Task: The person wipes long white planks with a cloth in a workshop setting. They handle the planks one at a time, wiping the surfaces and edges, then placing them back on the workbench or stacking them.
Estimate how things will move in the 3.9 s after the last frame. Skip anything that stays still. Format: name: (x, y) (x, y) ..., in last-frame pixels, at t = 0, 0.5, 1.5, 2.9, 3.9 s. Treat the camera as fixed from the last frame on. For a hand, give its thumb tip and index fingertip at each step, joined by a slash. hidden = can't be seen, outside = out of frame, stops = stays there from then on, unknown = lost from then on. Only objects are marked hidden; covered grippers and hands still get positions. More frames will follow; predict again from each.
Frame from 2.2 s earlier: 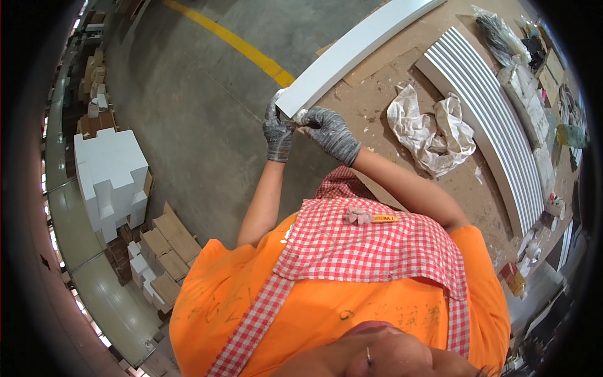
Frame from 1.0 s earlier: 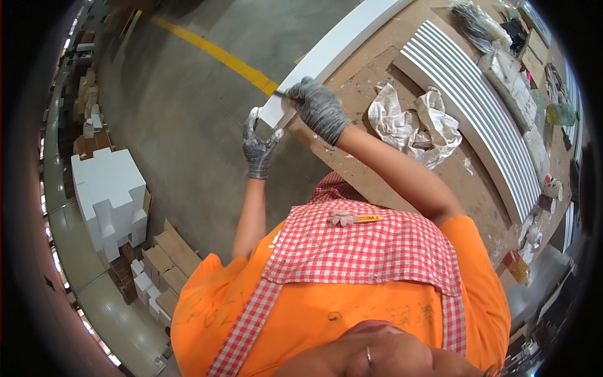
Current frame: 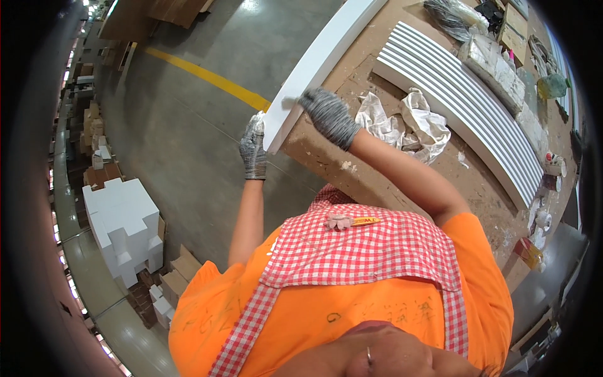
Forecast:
long white plank: (309, 68) (310, 65) (314, 58) (330, 49) (330, 49)
small metal scraper blade: (291, 101) (290, 99) (281, 145) (324, 69) (289, 105)
left hand: (260, 125)/(260, 117) (259, 126)/(260, 117) (255, 125)/(256, 119) (258, 102)/(263, 95) (254, 76)/(283, 75)
right hand: (309, 104)/(300, 100) (307, 100)/(302, 96) (300, 146)/(290, 139) (337, 74)/(333, 71) (301, 109)/(287, 105)

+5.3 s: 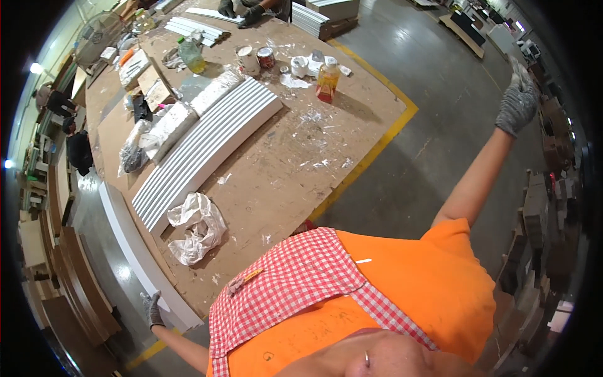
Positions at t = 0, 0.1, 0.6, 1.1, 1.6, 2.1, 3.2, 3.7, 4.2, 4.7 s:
long white plank: (132, 256) (132, 256) (132, 256) (132, 256) (132, 256) (132, 256) (132, 256) (132, 256) (130, 268) (133, 271)
small metal scraper blade: (514, 66) (493, 92) (442, 39) (357, 55) (361, 82) (298, 139) (311, 148) (178, 175) (113, 172) (112, 180)
left hand: (156, 292)/(141, 291) (149, 288)/(138, 291) (140, 312)/(136, 319) (161, 328)/(159, 326) (153, 310)/(156, 310) (151, 296)/(163, 300) (151, 287)/(154, 289) (178, 318)/(174, 316) stops
right hand: (514, 71)/(512, 65) (495, 90)/(497, 96) (441, 45)/(442, 40) (359, 61)/(355, 54) (364, 86)/(361, 81) (305, 144)/(300, 143) (315, 156)/(314, 153) (184, 176)/(182, 172) (116, 172)/(115, 167) (116, 180)/(114, 176)

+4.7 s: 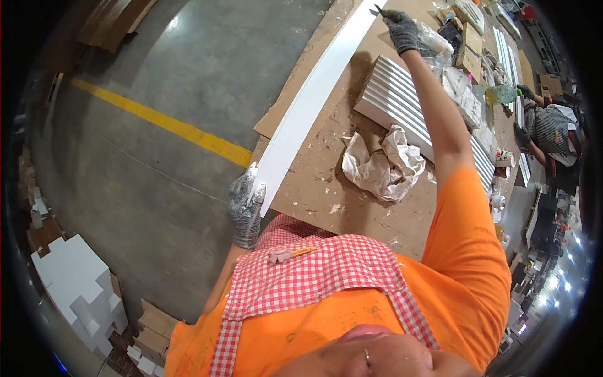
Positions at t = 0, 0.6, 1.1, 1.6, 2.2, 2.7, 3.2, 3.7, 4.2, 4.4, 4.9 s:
long white plank: (311, 94) (321, 90) (303, 109) (296, 117) (306, 112) (304, 108) (312, 102) (323, 85) stops
small metal scraper blade: (379, 10) (339, 61) (306, 129) (295, 145) (282, 163) (263, 198) (324, 215) (395, 226) (430, 222) stops
left hand: (260, 188)/(254, 172) (248, 181)/(245, 170) (251, 176)/(247, 164) (248, 174)/(248, 161) (248, 178)/(253, 164) (242, 174)/(247, 164) (277, 172)/(247, 144) (261, 182)/(239, 144) (274, 149)/(268, 121) (267, 151)/(282, 125) (304, 147)/(314, 118)
right hand: (383, 17)/(384, 12) (358, 63)/(344, 60) (316, 132)/(311, 126) (295, 178)/(289, 173) (297, 168)/(291, 162) (287, 200)/(274, 192) (332, 222)/(330, 215) (395, 232)/(398, 227) (425, 226)/(429, 224) stops

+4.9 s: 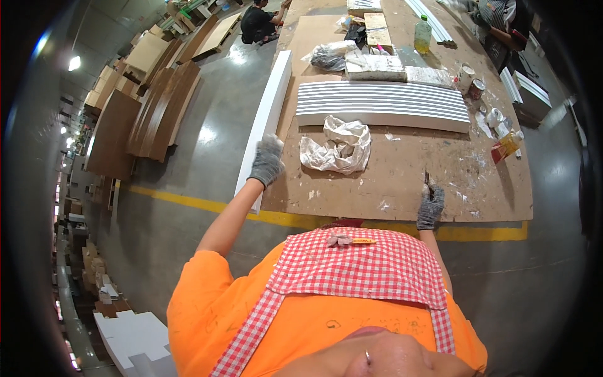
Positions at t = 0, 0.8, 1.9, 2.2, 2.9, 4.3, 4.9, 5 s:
long white plank: (384, 119) (384, 119) (384, 119) (384, 119) (384, 119) (401, 170) stops
small metal scraper blade: (427, 179) (435, 183) (434, 189) (437, 189) (478, 154) (407, 135) (340, 146) (356, 146)
crumpled white cloth: (335, 147) (335, 147) (335, 147) (340, 156) (351, 167) stops
left hand: (281, 162)/(279, 141) (294, 99)/(302, 89) (299, 81)/(296, 76) (361, 160)/(357, 156) (310, 129)/(295, 121) (327, 157)/(324, 152) (327, 156)/(327, 147) (327, 157)/(326, 147)
right hand: (427, 188)/(429, 186) (434, 191)/(438, 189) (431, 196)/(435, 194) (435, 196)/(439, 192) (476, 156)/(474, 157) (407, 145)/(408, 145) (340, 151)/(342, 148) (358, 155)/(360, 150)

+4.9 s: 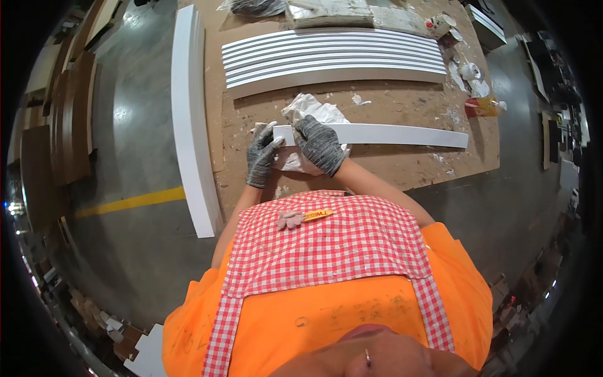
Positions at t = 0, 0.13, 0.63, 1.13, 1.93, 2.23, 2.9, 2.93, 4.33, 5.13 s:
long white plank: (372, 134) (373, 134) (374, 131) (375, 132) (373, 131) (375, 131) (377, 133) (375, 132) (375, 125) (378, 120)
small metal scraper blade: (295, 125) (316, 120) (359, 124) (466, 151) (450, 134) (463, 140) (470, 152) (470, 148) (350, 6) (350, 6)
crumpled white cloth: (306, 132) (306, 132) (306, 132) (306, 132) (306, 132) (306, 132) (306, 132) (306, 132) (305, 145) (289, 107)
left hand: (279, 140)/(275, 125) (280, 141)/(274, 125) (269, 136)/(269, 126) (264, 133)/(266, 124) (268, 126)/(269, 121) (272, 129)/(271, 123) (266, 126)/(269, 122) (266, 125)/(270, 122) (275, 112)/(279, 107) (266, 112)/(269, 108)
right hand: (298, 133)/(299, 127) (322, 133)/(321, 125) (361, 135)/(359, 125) (469, 150)/(466, 154) (446, 133)/(447, 133) (459, 144)/(458, 147) (465, 146)/(465, 150) (468, 147)/(468, 152) (329, 176)/(327, 157) (300, 122)/(302, 108)

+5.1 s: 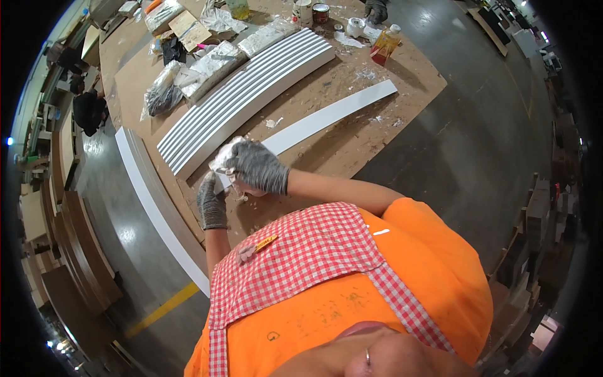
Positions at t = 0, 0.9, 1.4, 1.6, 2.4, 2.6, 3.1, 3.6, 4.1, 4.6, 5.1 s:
long white plank: (307, 126) (303, 134) (294, 140) (291, 140) (303, 133) (311, 130) (306, 132) (301, 137) (293, 146) (306, 139) (310, 134)
crumpled white cloth: (232, 162) (396, 98) (390, 99) (336, 124) (266, 165) (305, 142) (406, 101) (386, 135) (370, 127) (247, 158) (414, 108)
left hand: (208, 177)/(211, 173) (214, 179)/(223, 172) (214, 184)/(227, 176) (213, 183)/(226, 176) (213, 178)/(223, 176) (218, 176)/(222, 175) (212, 173)/(224, 170) (225, 178)/(222, 173) (232, 183)/(222, 173) (226, 188)/(226, 179) (210, 180)/(218, 172)
right hand: (230, 170)/(228, 159) (398, 80)/(400, 79) (381, 91)/(386, 88) (323, 124)/(326, 114) (266, 169)/(265, 160) (299, 142)/(296, 131) (405, 87)/(408, 86) (381, 117)/(380, 98) (360, 110)/(358, 97) (246, 168)/(239, 156) (408, 101)/(410, 98)

